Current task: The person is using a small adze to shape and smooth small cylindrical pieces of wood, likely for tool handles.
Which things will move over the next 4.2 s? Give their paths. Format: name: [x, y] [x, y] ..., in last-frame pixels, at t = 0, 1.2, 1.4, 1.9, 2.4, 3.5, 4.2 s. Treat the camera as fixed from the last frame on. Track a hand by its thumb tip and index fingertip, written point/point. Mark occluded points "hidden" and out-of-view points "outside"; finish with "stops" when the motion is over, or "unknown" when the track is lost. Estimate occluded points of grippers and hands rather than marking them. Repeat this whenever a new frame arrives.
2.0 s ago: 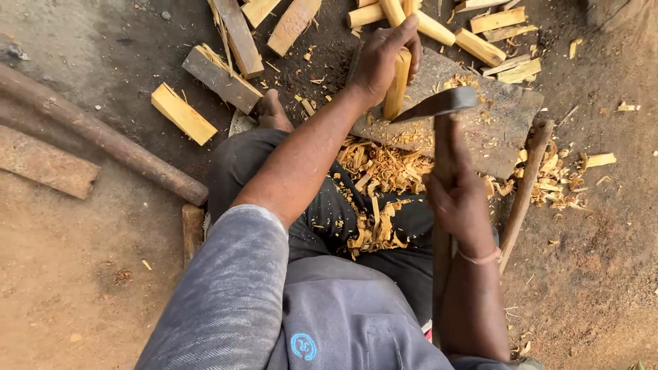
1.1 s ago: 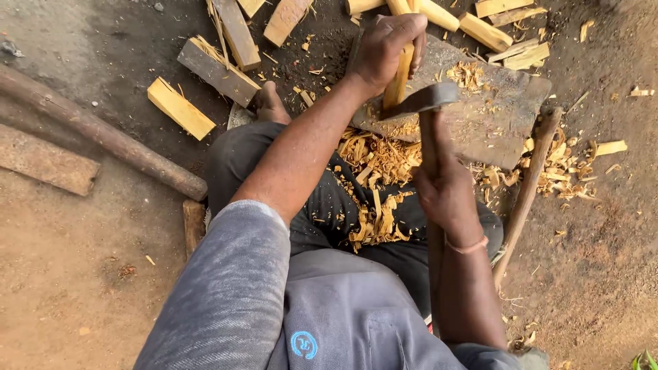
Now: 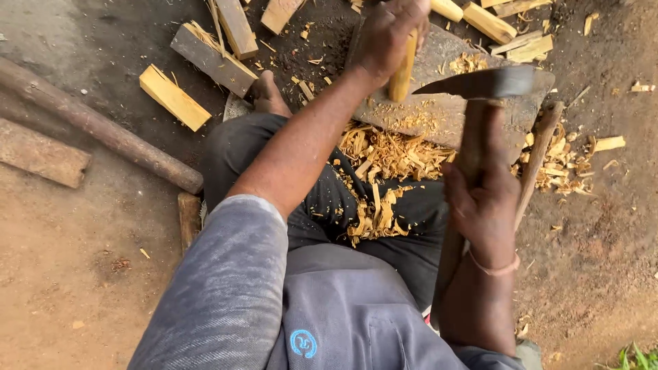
adze with wooden handle: [474, 146] [490, 144] [460, 145] [443, 140] [437, 142] [464, 152] [485, 165]
cylindrical yellow wooden piece: [403, 65] [403, 62] [402, 70] [400, 64] [400, 66] [403, 51] [425, 43]
left hand: [420, 8]/[418, 37] [426, 11]/[420, 40] [430, 12]/[422, 43] [425, 7]/[421, 33] [423, 9]/[415, 35] outside/[420, 19] [428, 9]/[415, 17]
right hand: [448, 172]/[486, 113] [463, 166]/[510, 108] [447, 161]/[486, 104] [441, 154]/[465, 100] [425, 162]/[448, 104] [445, 168]/[481, 117] [455, 170]/[501, 119]

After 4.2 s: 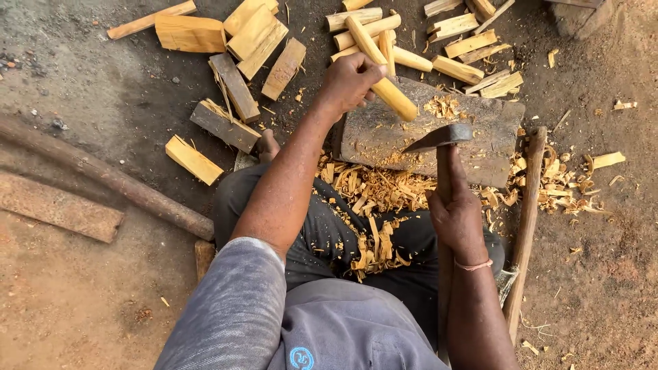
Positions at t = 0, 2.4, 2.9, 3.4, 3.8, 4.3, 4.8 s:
adze with wooden handle: [445, 183] [443, 185] [443, 185] [443, 182] [451, 177] [468, 168] [464, 165]
cylindrical yellow wooden piece: [389, 95] [377, 86] [377, 99] [382, 107] [385, 119] [379, 120] [378, 126]
left hand: [384, 70]/[377, 77] [384, 57]/[387, 56] [385, 66]/[387, 59] [395, 89]/[396, 78] [394, 86]/[401, 104] [395, 91]/[399, 106] [394, 95]/[398, 108]

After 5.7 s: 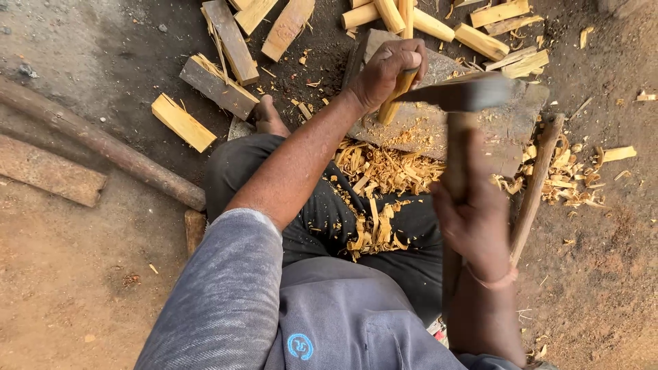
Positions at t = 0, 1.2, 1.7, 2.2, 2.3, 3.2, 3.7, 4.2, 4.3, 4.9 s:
adze with wooden handle: [460, 158] [470, 151] [433, 164] [502, 161] [510, 166] [497, 163] [485, 164] [481, 164] [471, 160] [449, 168]
cylindrical yellow wooden piece: [397, 94] [391, 86] [410, 86] [404, 91] [402, 93] [399, 97] [395, 99] [393, 101] [396, 101] [400, 98]
left hand: [416, 57]/[415, 73] [411, 50]/[411, 65] [432, 58]/[430, 68] [424, 60]/[419, 72] [423, 62]/[418, 73] [422, 68]/[417, 78] [417, 68]/[414, 77] [414, 68]/[410, 78] [414, 69]/[410, 80] [416, 56]/[429, 66]
right hand: [439, 184]/[482, 130] [443, 181]/[489, 125] [419, 189]/[446, 139] [465, 194]/[513, 135] [473, 192]/[539, 133] [459, 186]/[515, 128] [454, 194]/[499, 134] [452, 193]/[500, 132] [451, 188]/[496, 129] [430, 186]/[467, 138]

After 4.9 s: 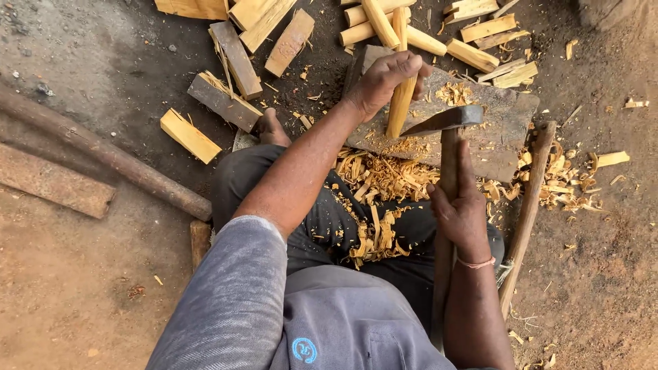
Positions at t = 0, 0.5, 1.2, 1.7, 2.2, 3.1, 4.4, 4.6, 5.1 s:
adze with wooden handle: [449, 170] [451, 169] [432, 166] [446, 163] [456, 158] [448, 160] [447, 179] [437, 176] [425, 166]
left hand: [416, 61]/[428, 71] [417, 55]/[420, 78] [415, 72]/[410, 85] [419, 69]/[418, 83] [427, 76]/[416, 84] [432, 79]/[419, 89] [419, 60]/[417, 77] [412, 54]/[411, 79] [417, 67]/[407, 81]
right hand: [431, 188]/[466, 140] [433, 188]/[468, 138] [420, 193]/[441, 138] [428, 191]/[456, 135] [436, 185]/[471, 128] [434, 189]/[464, 133] [432, 201]/[465, 154] [424, 197]/[451, 148] [423, 190]/[446, 134]

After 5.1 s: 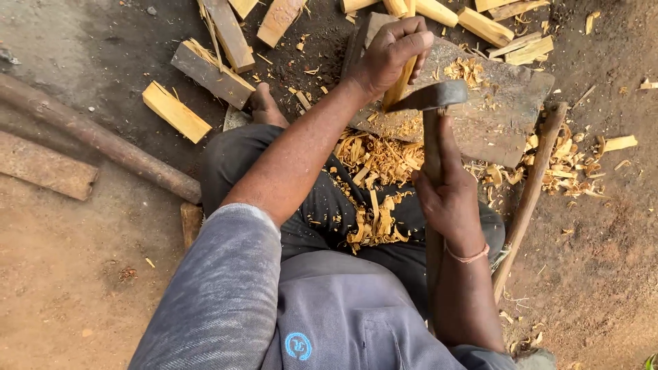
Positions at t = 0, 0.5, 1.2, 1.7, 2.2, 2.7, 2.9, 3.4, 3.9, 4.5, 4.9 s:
adze with wooden handle: [433, 151] [439, 150] [498, 162] [513, 174] [495, 166] [462, 167] [438, 158] [452, 151] [472, 156] [483, 166] [496, 169]
left hand: [428, 38]/[416, 54] [427, 47]/[416, 57] [431, 45]/[419, 67] [434, 50]/[421, 70] [425, 38]/[415, 57] [425, 36]/[415, 56] [425, 34]/[420, 49] [425, 28]/[418, 42] [421, 23]/[419, 54] [422, 28]/[413, 63] [425, 30]/[413, 67]
right hand: [428, 177]/[458, 118] [430, 177]/[459, 118] [458, 180]/[520, 125] [471, 187]/[551, 135] [455, 181]/[510, 127] [444, 187]/[498, 129] [423, 179]/[459, 119] [431, 178]/[466, 120] [442, 181]/[492, 121] [447, 181]/[499, 124] [457, 184]/[519, 122]

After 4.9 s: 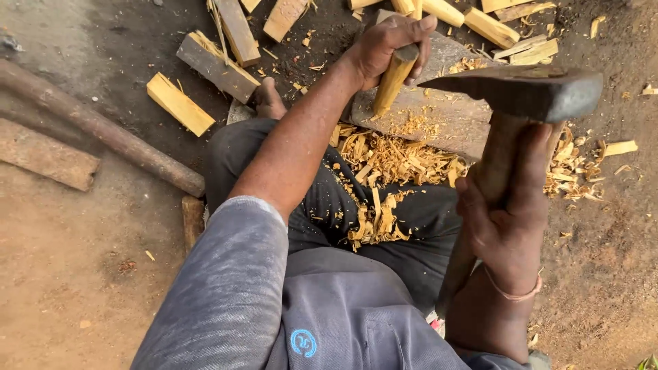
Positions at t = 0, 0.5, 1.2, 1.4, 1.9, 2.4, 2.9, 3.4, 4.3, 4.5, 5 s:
adze with wooden handle: [498, 166] [486, 164] [424, 156] [495, 158] [494, 152] [499, 154] [471, 151] [436, 151] [428, 147] [472, 142] [481, 144]
left hand: [428, 27]/[415, 65] [428, 26]/[419, 57] [426, 28]/[418, 58] [428, 30]/[420, 57] [428, 35]/[421, 59] [434, 45]/[421, 52] [432, 44]/[420, 53] [421, 15]/[419, 49] [435, 39]/[422, 60] [436, 41]/[426, 55] [432, 35]/[422, 49]
right hand: [459, 181]/[522, 120] [453, 181]/[508, 116] [418, 173]/[448, 118] [452, 177]/[507, 115] [456, 173]/[517, 109] [459, 170]/[527, 113] [439, 166]/[491, 106] [423, 176]/[454, 117] [426, 176]/[468, 115] [448, 170]/[493, 108] [452, 172]/[508, 108]

